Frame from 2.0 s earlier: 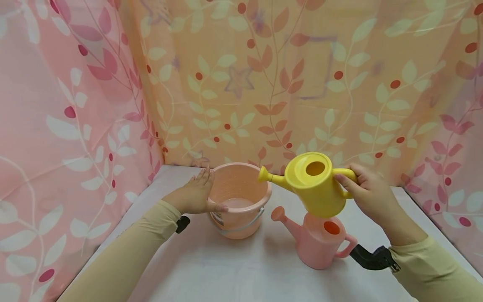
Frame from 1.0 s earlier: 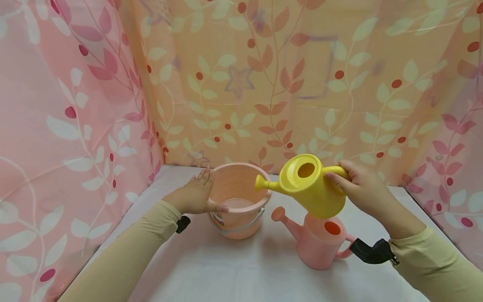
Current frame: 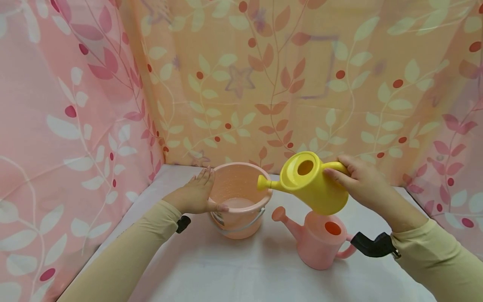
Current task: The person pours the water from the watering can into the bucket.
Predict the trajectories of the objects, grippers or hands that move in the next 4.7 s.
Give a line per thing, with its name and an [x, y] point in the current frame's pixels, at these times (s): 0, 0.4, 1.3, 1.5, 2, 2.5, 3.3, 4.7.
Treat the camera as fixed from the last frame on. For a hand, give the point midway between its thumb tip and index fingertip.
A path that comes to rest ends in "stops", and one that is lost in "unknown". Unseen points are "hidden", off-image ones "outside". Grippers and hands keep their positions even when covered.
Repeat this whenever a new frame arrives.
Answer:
right hand: [329, 176] [325, 176] [321, 174] [321, 173] [321, 172] [320, 172] [317, 170] [316, 169]

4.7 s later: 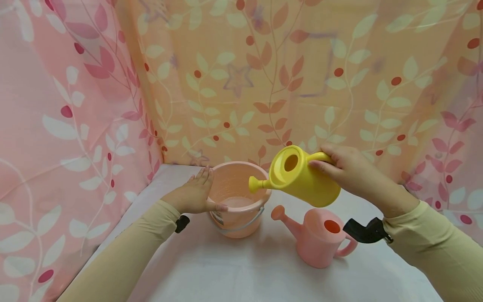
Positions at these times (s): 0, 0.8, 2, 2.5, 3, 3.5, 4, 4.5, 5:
right hand: [314, 168] [312, 169] [309, 171] [307, 172] [308, 172] [307, 171] [305, 171] [302, 173] [301, 173]

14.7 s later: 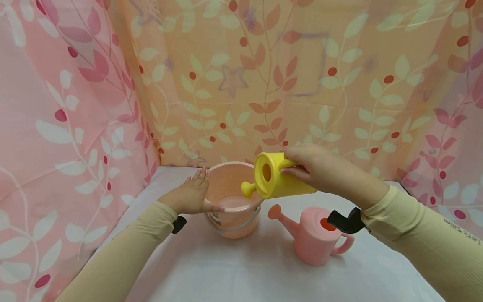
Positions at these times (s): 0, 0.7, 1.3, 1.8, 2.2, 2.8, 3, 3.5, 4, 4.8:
yellow watering can: [285, 175] [284, 176] [283, 175] [283, 174] [283, 174] [291, 176] [293, 175] [300, 176] [303, 180] [303, 184]
right hand: [286, 174] [286, 178] [289, 179] [290, 179] [291, 180] [298, 175] [301, 173] [306, 170] [316, 173] [317, 173]

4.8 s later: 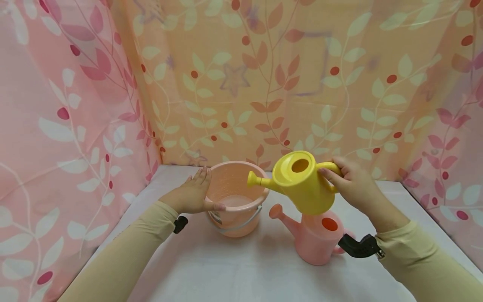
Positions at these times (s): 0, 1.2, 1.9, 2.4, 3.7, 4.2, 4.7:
yellow watering can: [305, 184] [305, 189] [316, 187] [341, 190] [383, 220] [379, 231] [381, 235]
right hand: [319, 173] [321, 178] [339, 178] [371, 185] [415, 226] [407, 237] [410, 240]

